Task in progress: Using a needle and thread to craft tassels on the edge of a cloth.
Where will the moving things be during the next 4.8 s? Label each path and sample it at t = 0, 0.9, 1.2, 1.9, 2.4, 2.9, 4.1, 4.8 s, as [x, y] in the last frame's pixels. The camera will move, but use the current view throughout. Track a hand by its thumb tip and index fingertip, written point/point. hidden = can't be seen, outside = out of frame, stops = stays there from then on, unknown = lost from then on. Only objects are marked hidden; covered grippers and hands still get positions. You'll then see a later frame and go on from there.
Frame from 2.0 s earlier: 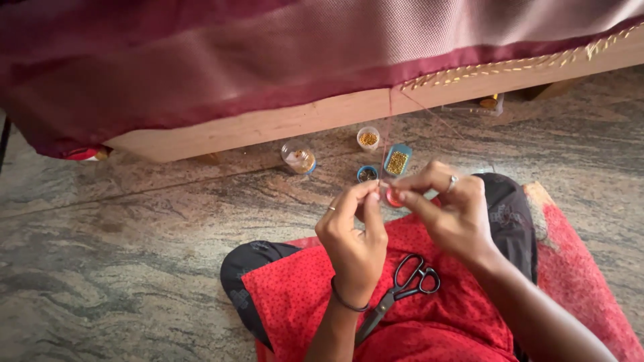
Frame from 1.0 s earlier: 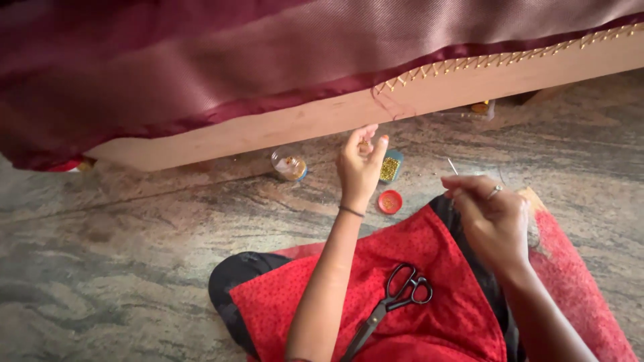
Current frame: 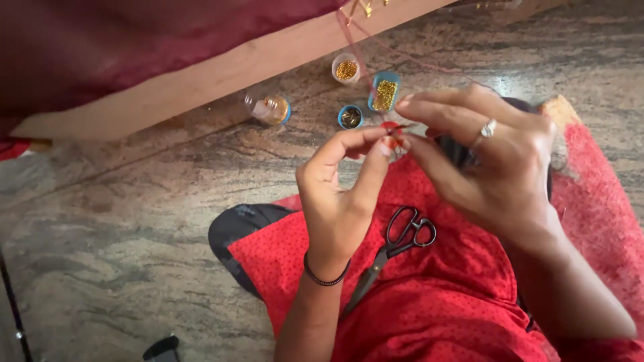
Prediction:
maroon thread: [370, 85] [386, 90] [386, 92] [399, 93] [395, 90] [399, 92] [394, 92] [401, 92]
left hand: [382, 145]/[384, 135] [381, 147]/[380, 139] [379, 146]/[379, 137] [399, 156]/[401, 140] [410, 148]/[407, 140] [413, 150]/[402, 152] [396, 141]/[388, 132] [405, 139]/[396, 136]
right hand: [411, 128]/[407, 110] [424, 142]/[423, 128] [428, 159]/[458, 138] [419, 149]/[488, 112] [418, 148]/[496, 100] [415, 147]/[488, 102] [428, 145]/[503, 88] [433, 130]/[469, 108]

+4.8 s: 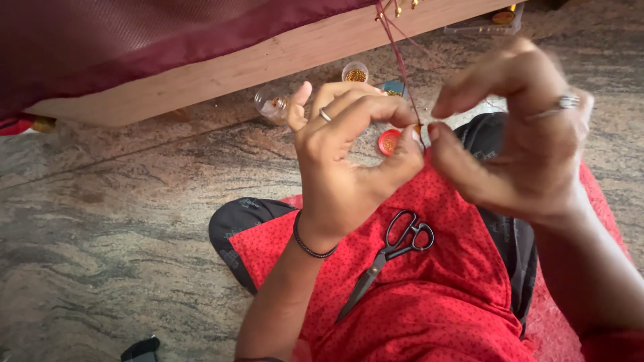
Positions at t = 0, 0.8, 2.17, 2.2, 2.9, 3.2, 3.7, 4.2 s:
maroon thread: [408, 88] [417, 86] [409, 84] [410, 86] [426, 86] [420, 89] [422, 84] [421, 82]
left hand: [411, 134]/[403, 130] [415, 137]/[407, 137] [416, 127]/[412, 128] [416, 128]/[412, 129] [429, 123]/[423, 112] [425, 121]/[418, 113] [431, 121]/[421, 115] [426, 119]/[417, 111]
right hand: [438, 124]/[473, 100] [443, 117]/[460, 116] [433, 117]/[448, 115] [430, 117]/[446, 115] [445, 105]/[460, 106] [444, 108]/[454, 111] [445, 113]/[457, 113] [445, 109]/[459, 110]

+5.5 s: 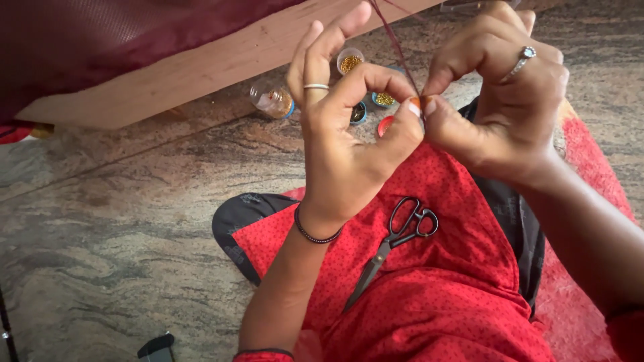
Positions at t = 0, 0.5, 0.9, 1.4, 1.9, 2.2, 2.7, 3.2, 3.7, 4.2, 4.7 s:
left hand: [413, 109]/[405, 104] [418, 110]/[409, 100] [416, 104]/[404, 101] [409, 101]/[399, 95] [411, 99]/[400, 93] [408, 100]/[400, 92] [412, 104]/[401, 95] [415, 111]/[404, 106] [403, 110]/[399, 98] [417, 114]/[408, 108] [406, 111]/[407, 87]
right hand: [423, 97]/[447, 91] [429, 94]/[452, 86] [431, 97]/[447, 92] [446, 96]/[446, 93] [438, 90]/[450, 92] [430, 93]/[439, 92] [431, 84]/[444, 88] [430, 96]/[446, 91] [433, 101]/[440, 96] [436, 107]/[438, 99] [433, 107]/[434, 99]

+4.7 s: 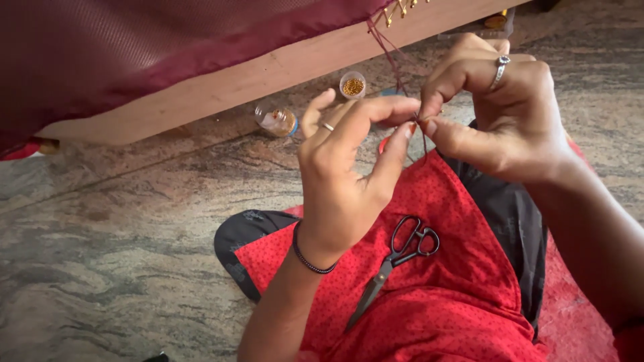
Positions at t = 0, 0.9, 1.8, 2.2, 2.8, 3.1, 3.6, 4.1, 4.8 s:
maroon thread: [401, 83] [393, 86] [402, 89] [401, 91] [408, 87] [407, 85] [392, 74] [367, 52] [396, 71]
left hand: [406, 129]/[407, 108] [389, 127]/[384, 105] [383, 127]/[365, 106] [406, 139]/[399, 133] [414, 136]/[408, 129] [411, 132]/[406, 113] [409, 127]/[407, 122] [361, 78]/[350, 60] [386, 96]/[401, 90]
right hand: [431, 125]/[432, 118] [436, 126]/[425, 123] [428, 130]/[428, 119] [433, 126]/[435, 125] [438, 127]/[441, 117] [436, 129]/[440, 119] [452, 119]/[450, 108] [448, 85]/[444, 78] [429, 107]/[423, 92]

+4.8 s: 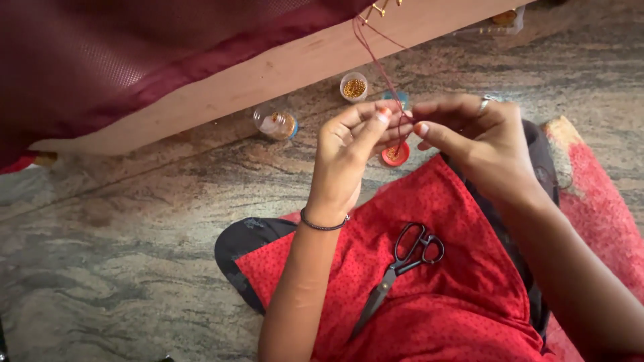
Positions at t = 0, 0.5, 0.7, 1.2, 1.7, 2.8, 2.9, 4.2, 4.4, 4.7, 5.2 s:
maroon thread: [390, 88] [376, 101] [365, 111] [367, 115] [375, 112] [385, 110] [386, 109] [375, 116] [378, 116] [381, 110] [387, 113]
left hand: [380, 113]/[396, 107] [377, 150]/[369, 130] [365, 166]/[344, 151] [364, 170]/[351, 156] [385, 171]/[385, 149] [390, 165]/[386, 149] [386, 158]/[385, 150] [382, 153]/[374, 152] [384, 157]/[377, 153] [393, 159]/[385, 153] [389, 154]/[378, 156]
right hand: [424, 125]/[418, 108] [424, 136]/[422, 127] [428, 164]/[426, 157] [387, 174]/[386, 162] [394, 157]/[404, 157] [406, 155]/[413, 152] [411, 157]/[416, 155] [404, 163]/[409, 155] [403, 160]/[411, 153] [405, 155]/[412, 151] [411, 151]/[421, 146]

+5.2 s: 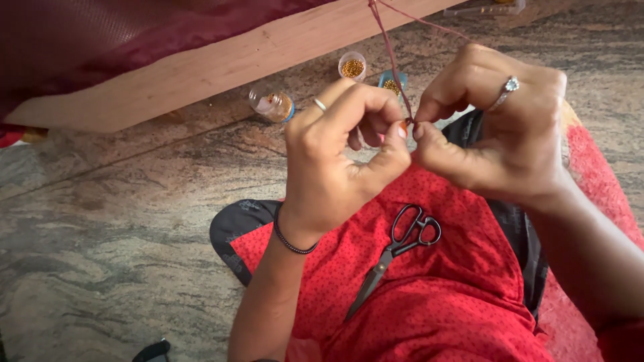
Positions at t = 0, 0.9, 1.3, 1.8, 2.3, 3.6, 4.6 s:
maroon thread: [397, 80] [401, 82] [401, 90] [402, 84] [406, 87] [409, 89] [410, 92]
left hand: [399, 125]/[388, 127] [410, 137]/[402, 136] [408, 134]/[398, 131] [406, 134]/[401, 126] [410, 133]/[403, 128] [413, 139]/[405, 133] [412, 134]/[411, 126]
right hand: [421, 124]/[433, 117] [420, 133]/[434, 125] [438, 133]/[486, 81] [418, 131]/[466, 80] [424, 132]/[489, 79] [428, 131]/[490, 92] [454, 139]/[514, 86]

